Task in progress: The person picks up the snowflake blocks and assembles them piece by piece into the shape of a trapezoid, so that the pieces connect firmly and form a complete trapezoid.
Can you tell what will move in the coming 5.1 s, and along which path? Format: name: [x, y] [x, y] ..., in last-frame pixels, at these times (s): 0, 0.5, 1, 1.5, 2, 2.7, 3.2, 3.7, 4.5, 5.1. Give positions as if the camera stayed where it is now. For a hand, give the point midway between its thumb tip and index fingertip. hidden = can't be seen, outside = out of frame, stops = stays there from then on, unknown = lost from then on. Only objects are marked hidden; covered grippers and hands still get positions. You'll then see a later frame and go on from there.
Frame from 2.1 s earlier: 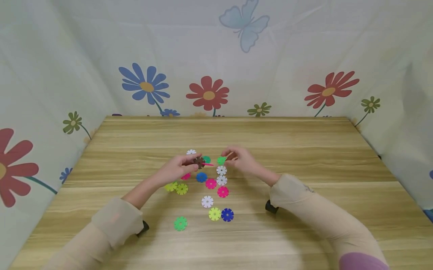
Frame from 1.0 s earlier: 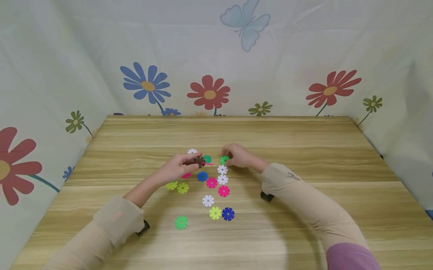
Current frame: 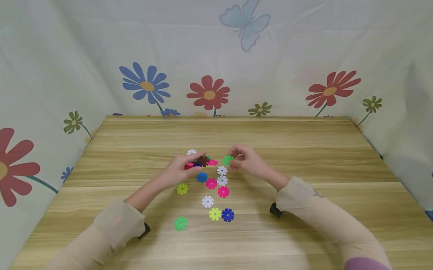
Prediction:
multicolored snowflake block chain: [202, 161] [204, 163] [205, 164] [205, 166] [203, 164] [198, 164] [184, 159] [183, 161] [186, 163] [190, 166]
light green snowflake block: [228, 160] [226, 163] [225, 166] [226, 167] [224, 162] [217, 159] [202, 150] [201, 153] [205, 159] [209, 163]
white snowflake block: [222, 171] [222, 171] [222, 171] [222, 171] [222, 171] [222, 171] [222, 171] [221, 170] [227, 167] [225, 160]
left hand: [201, 160] [204, 162] [203, 162] [205, 165] [208, 163] [208, 162] [194, 153] [194, 156] [197, 162] [202, 166]
right hand: [224, 160] [222, 162] [222, 164] [222, 167] [220, 160] [215, 158] [217, 161] [215, 167] [222, 166] [220, 158]

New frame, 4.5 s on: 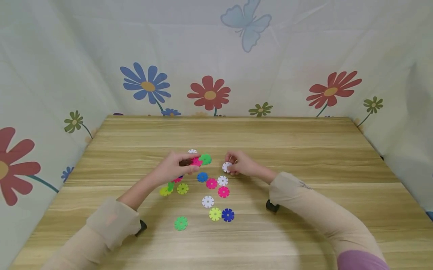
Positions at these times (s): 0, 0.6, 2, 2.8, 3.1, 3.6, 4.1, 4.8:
multicolored snowflake block chain: [186, 163] [191, 166] [193, 171] [194, 170] [188, 164] [184, 164] stops
light green snowflake block: [206, 159] [209, 163] [213, 167] [213, 162] [207, 157] [204, 158] [202, 161] [201, 160]
white snowflake block: [227, 167] [226, 160] [221, 164] [221, 159] [215, 152] [213, 156] stops
left hand: [197, 162] [202, 166] [204, 170] [209, 168] [202, 161] [197, 162] stops
right hand: [222, 166] [221, 158] [217, 162] [216, 155] [218, 153] [216, 171] [213, 178] [219, 180]

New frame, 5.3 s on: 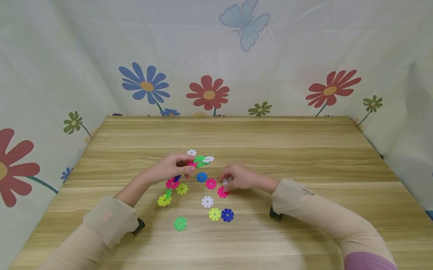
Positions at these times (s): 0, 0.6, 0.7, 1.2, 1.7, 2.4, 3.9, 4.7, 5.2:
multicolored snowflake block chain: [181, 167] [181, 168] [181, 168] [183, 169] [184, 171] [184, 171] [189, 176] [178, 183] [174, 180]
light green snowflake block: [200, 161] [199, 162] [199, 162] [201, 165] [204, 168] [204, 168] [200, 175] [195, 167] [191, 171]
white snowflake block: [209, 159] [209, 161] [209, 162] [210, 165] [213, 167] [213, 166] [210, 176] [207, 166] [200, 161]
pink snowflake block: [223, 192] [225, 192] [225, 192] [231, 183] [226, 165] [225, 164] [219, 174] [214, 161] [205, 157]
left hand: [194, 163] [194, 164] [194, 165] [195, 168] [197, 170] [198, 169] [204, 179] [205, 167] [197, 163]
right hand: [218, 185] [219, 192] [220, 192] [225, 181] [222, 163] [220, 162] [216, 173] [213, 161] [217, 193]

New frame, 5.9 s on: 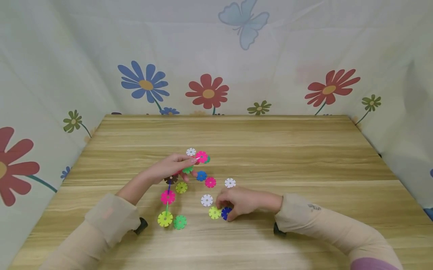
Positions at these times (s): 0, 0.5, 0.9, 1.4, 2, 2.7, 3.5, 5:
multicolored snowflake block chain: [171, 178] [171, 179] [173, 177] [176, 177] [186, 180] [197, 188] [211, 197] [214, 197]
light green snowflake block: [188, 170] [187, 169] [188, 166] [189, 165] [196, 165] [204, 171] [211, 178] [213, 178]
white snowflake block: [197, 160] [195, 159] [196, 156] [196, 153] [200, 153] [206, 158] [211, 165] [212, 166]
pink snowflake block: [202, 157] [200, 156] [200, 153] [199, 150] [203, 149] [207, 152] [211, 161] [211, 161]
dark blue snowflake block: [226, 213] [228, 211] [226, 206] [228, 204] [225, 179] [222, 166] [220, 165] [216, 165]
left hand: [194, 163] [193, 162] [193, 159] [194, 156] [199, 156] [205, 158] [209, 159] [210, 159]
right hand: [219, 213] [220, 210] [221, 206] [224, 203] [221, 178] [218, 163] [217, 164] [214, 166]

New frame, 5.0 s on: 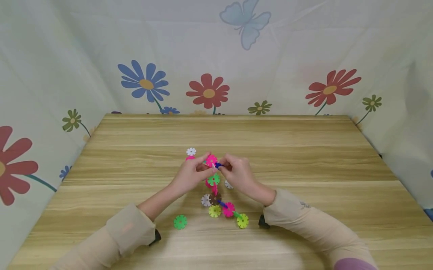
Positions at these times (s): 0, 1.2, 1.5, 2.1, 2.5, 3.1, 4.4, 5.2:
multicolored snowflake block chain: [215, 198] [194, 189] [193, 188] [195, 190] [200, 190] [210, 188] [217, 185] [217, 184]
light green snowflake block: [214, 178] [196, 170] [196, 170] [197, 172] [200, 172] [207, 171] [212, 170] [213, 170]
white snowflake block: [213, 166] [198, 157] [197, 157] [199, 158] [201, 158] [203, 160] [206, 163] [207, 164]
white snowflake block: [229, 184] [229, 184] [230, 183] [233, 183] [233, 181] [226, 163] [223, 164] [222, 162]
pink snowflake block: [212, 161] [198, 152] [198, 152] [199, 154] [202, 154] [203, 154] stops
dark blue snowflake block: [218, 165] [204, 159] [204, 158] [206, 160] [208, 160] [211, 160] stops
left hand: [211, 159] [196, 151] [196, 151] [197, 152] [199, 152] [201, 154] [204, 157] [205, 159]
right hand: [215, 166] [220, 178] [223, 182] [227, 183] [227, 179] [222, 162] stops

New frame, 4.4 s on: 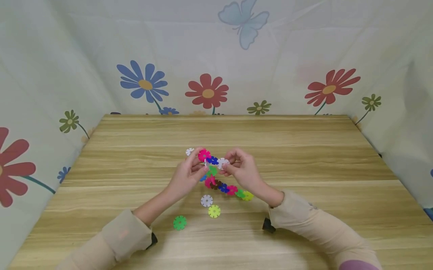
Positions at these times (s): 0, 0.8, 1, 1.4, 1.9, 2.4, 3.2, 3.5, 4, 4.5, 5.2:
multicolored snowflake block chain: [216, 185] [217, 185] [220, 183] [220, 181] [217, 176] [209, 166] [210, 170] [210, 171] [211, 172] [213, 175] [216, 172]
light green snowflake block: [212, 170] [212, 170] [213, 171] [216, 172] [209, 170] [199, 160] [198, 162] [199, 163] [200, 164] [202, 167] hidden
white snowflake block: [223, 164] [222, 162] [221, 161] [218, 163] [215, 159] [201, 147] [203, 150] [204, 151] [204, 152] [208, 156] [215, 163]
pink snowflake block: [204, 155] [204, 156] [202, 158] [200, 164] [195, 161] [183, 151] [185, 153] [186, 153] [186, 154] [189, 158] [194, 164]
dark blue snowflake block: [212, 160] [213, 160] [211, 160] [209, 164] [205, 159] [193, 148] [194, 151] [195, 152] [196, 152] [199, 156] [205, 163]
yellow snowflake block: [214, 211] [214, 211] [214, 211] [214, 211] [214, 211] [214, 211] [214, 211] [217, 212] [221, 205] [226, 183] [227, 163]
left hand: [204, 157] [204, 159] [205, 162] [211, 163] [207, 158] [195, 148] [197, 150] [197, 151] [198, 152] [201, 156] [207, 163]
right hand: [219, 162] [218, 161] [217, 160] [214, 160] [216, 160] [213, 187] [208, 211] [211, 212] [216, 205] [221, 181] [223, 159]

